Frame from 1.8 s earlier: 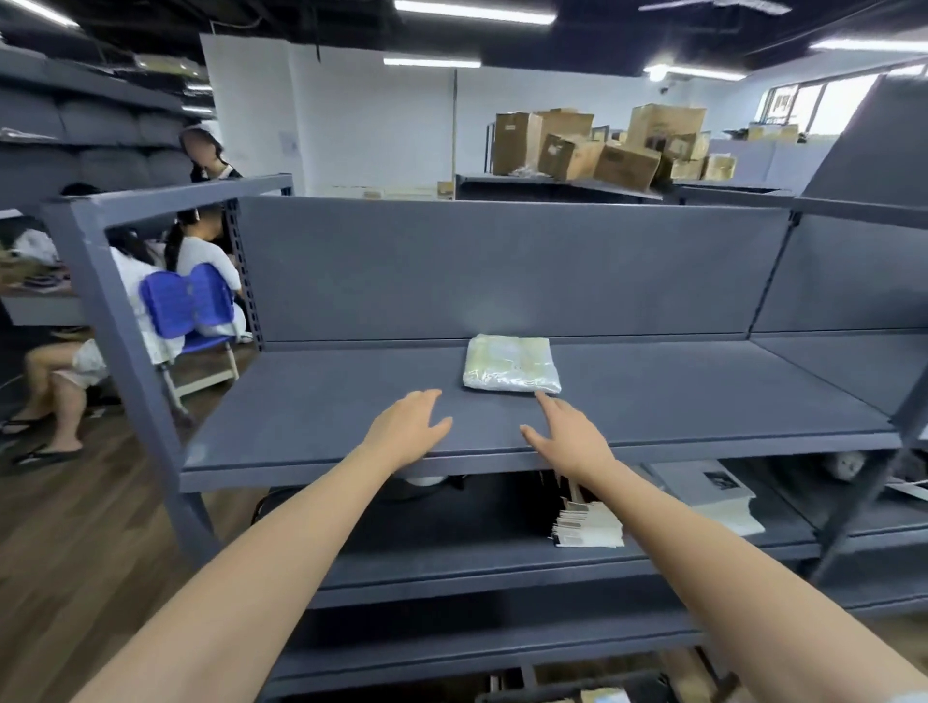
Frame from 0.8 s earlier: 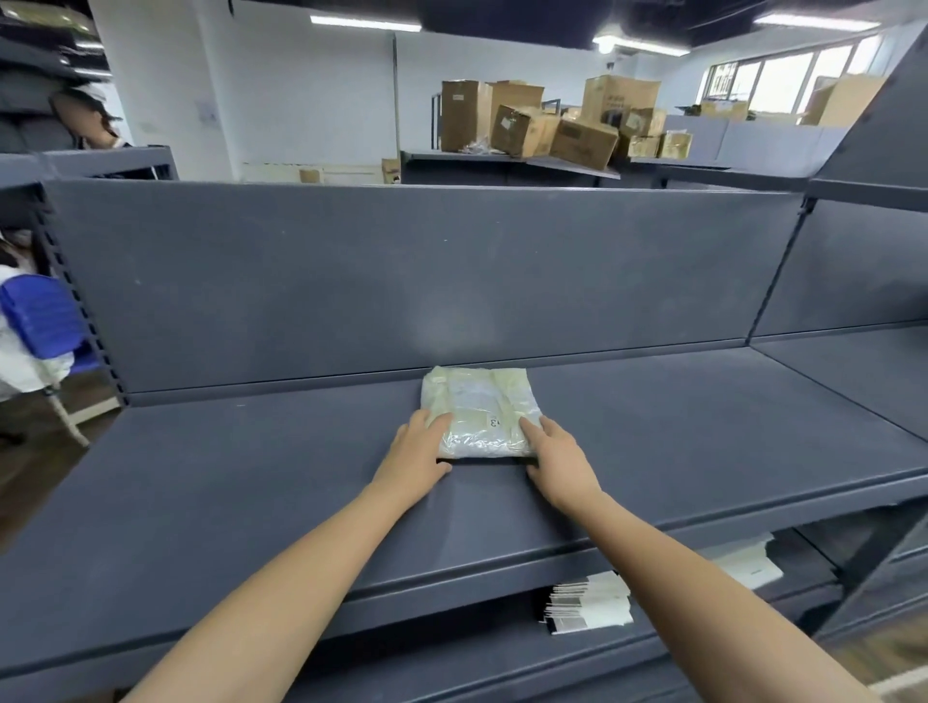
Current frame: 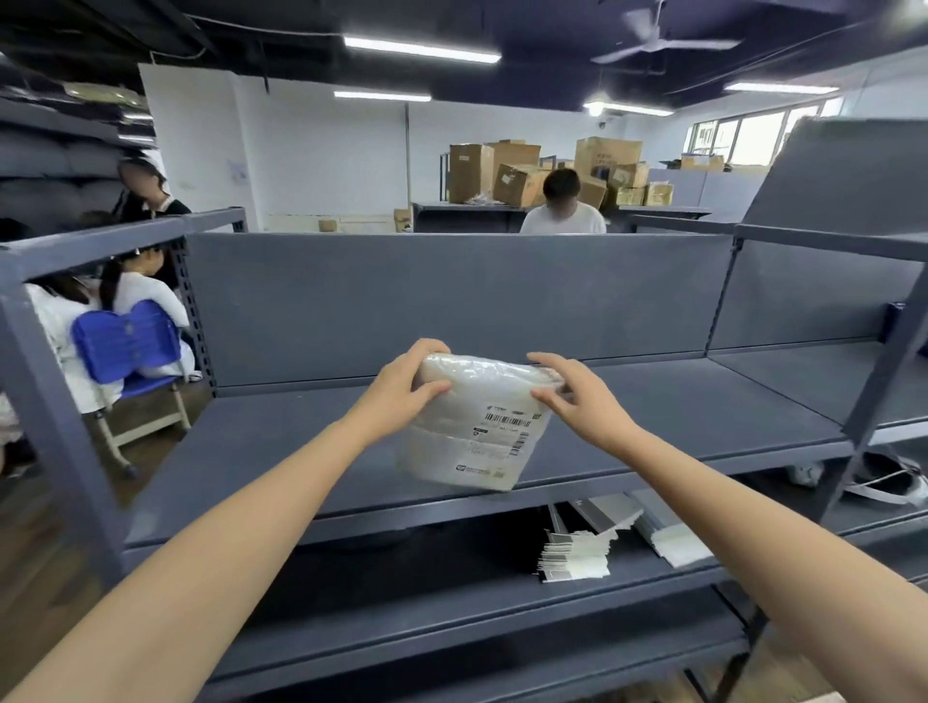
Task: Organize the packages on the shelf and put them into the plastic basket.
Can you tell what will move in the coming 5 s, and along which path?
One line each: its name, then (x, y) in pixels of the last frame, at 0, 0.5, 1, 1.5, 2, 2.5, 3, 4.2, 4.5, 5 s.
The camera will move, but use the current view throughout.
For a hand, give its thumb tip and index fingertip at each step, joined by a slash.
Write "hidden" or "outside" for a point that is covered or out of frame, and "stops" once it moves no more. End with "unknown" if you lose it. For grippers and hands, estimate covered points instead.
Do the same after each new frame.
large white bubble mailer: (476, 422) (459, 445) (469, 465) (389, 616) (285, 651) (289, 700) outside outside stops
left hand: (447, 381)/(450, 357) (401, 360)/(402, 338) (436, 466)/(401, 394) (354, 602)/(316, 515) (267, 647)/(237, 566) (275, 702)/(253, 618) outside outside outside outside
right hand: (531, 390)/(524, 358) (508, 442)/(530, 374) (517, 448)/(529, 394) (447, 586)/(465, 502) (338, 632)/(371, 544) (345, 689)/(378, 605) outside outside outside outside

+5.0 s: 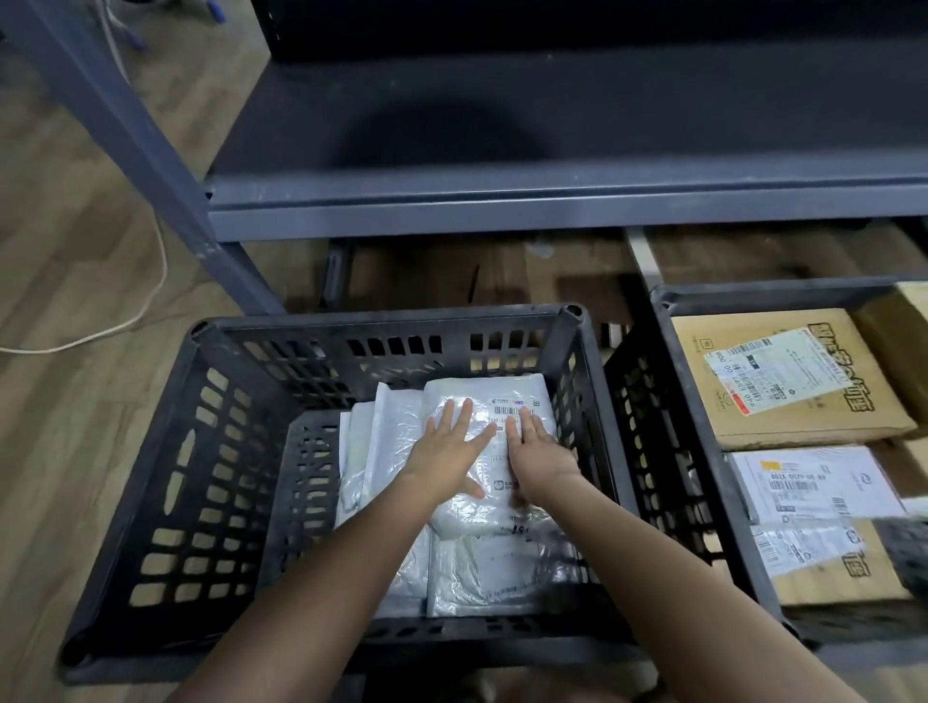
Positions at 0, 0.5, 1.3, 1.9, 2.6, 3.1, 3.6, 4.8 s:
left hand: (479, 488)/(492, 416) (469, 503)/(481, 433) (465, 467)/(476, 423) outside unknown
right hand: (524, 480)/(513, 406) (528, 488)/(499, 432) (507, 476)/(499, 422) outside unknown

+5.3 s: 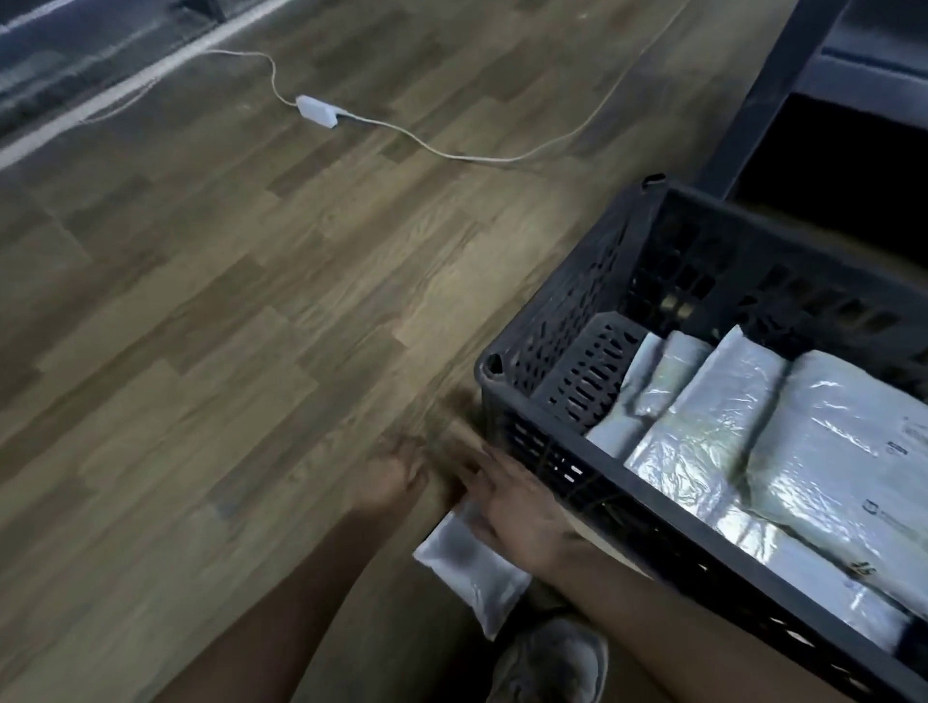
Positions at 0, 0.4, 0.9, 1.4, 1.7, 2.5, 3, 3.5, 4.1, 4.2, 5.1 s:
small white mailer with blue stamp: (471, 568) (487, 550) (487, 550) (429, 497) (368, 435) outside outside outside outside outside outside
right hand: (458, 529)/(457, 476) (510, 569)/(497, 470) (509, 559)/(494, 488) (459, 509)/(435, 441) (378, 456)/(370, 368) outside outside outside outside outside outside

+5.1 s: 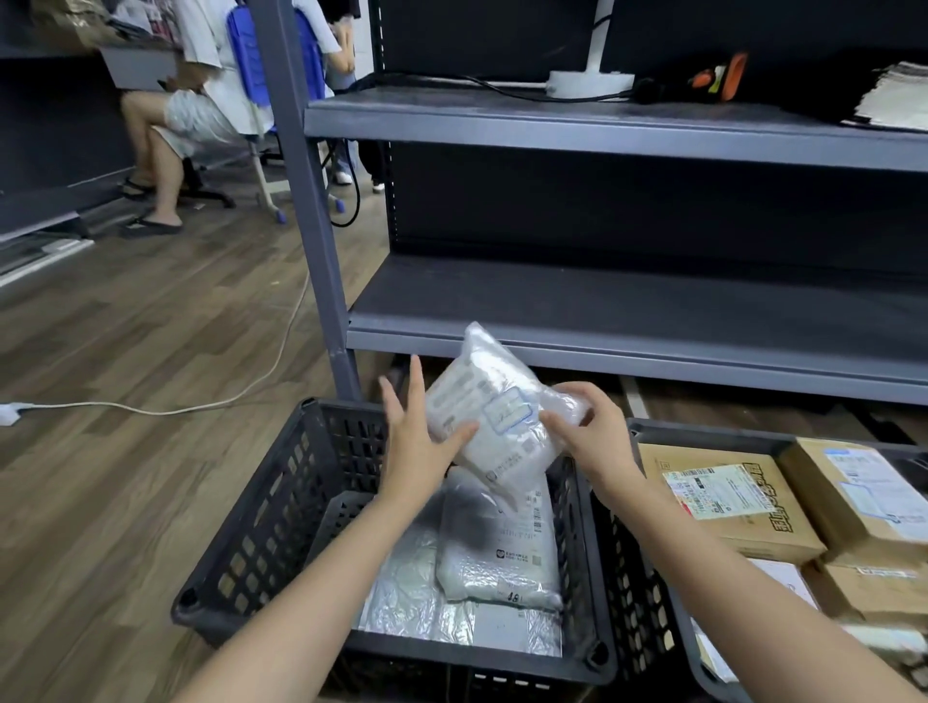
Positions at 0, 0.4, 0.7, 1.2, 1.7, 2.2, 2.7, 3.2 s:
small white mailer with blue stamp: (500, 416) (501, 391) (514, 414) (500, 479) (509, 499) (508, 506) stops
left hand: (481, 421)/(417, 352) (478, 416)/(455, 356) (498, 432)/(478, 367) (485, 492)/(474, 435) (502, 514)/(498, 465) (499, 529)/(505, 470) (507, 535)/(509, 480) (492, 541)/(504, 493)
right hand: (542, 411)/(549, 390) (546, 417)/(564, 383) (533, 439)/(555, 367) (512, 495)/(528, 439) (507, 515)/(535, 471) (522, 539)/(527, 472) (543, 527)/(532, 476) (543, 535)/(532, 491)

